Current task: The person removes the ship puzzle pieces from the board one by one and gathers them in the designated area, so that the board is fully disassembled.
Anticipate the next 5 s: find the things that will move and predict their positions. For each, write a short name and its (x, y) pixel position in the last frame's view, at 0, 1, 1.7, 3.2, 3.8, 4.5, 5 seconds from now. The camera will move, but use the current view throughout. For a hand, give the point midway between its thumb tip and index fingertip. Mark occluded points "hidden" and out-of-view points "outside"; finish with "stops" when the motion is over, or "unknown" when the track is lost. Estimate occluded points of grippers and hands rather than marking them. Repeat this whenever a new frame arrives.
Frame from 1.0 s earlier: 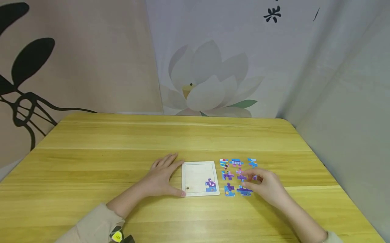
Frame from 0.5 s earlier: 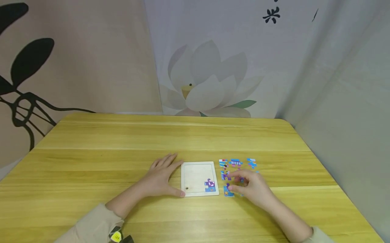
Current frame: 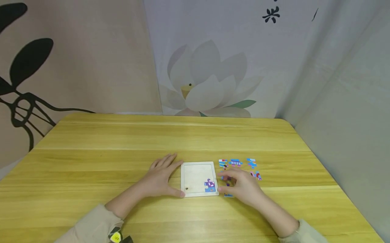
blue and purple corner puzzle piece: (210, 186) (210, 186) (210, 185) (222, 183) (238, 183) (258, 186) (262, 189)
right hand: (214, 183) (205, 185) (205, 185) (217, 180) (234, 181) (253, 183) (257, 185)

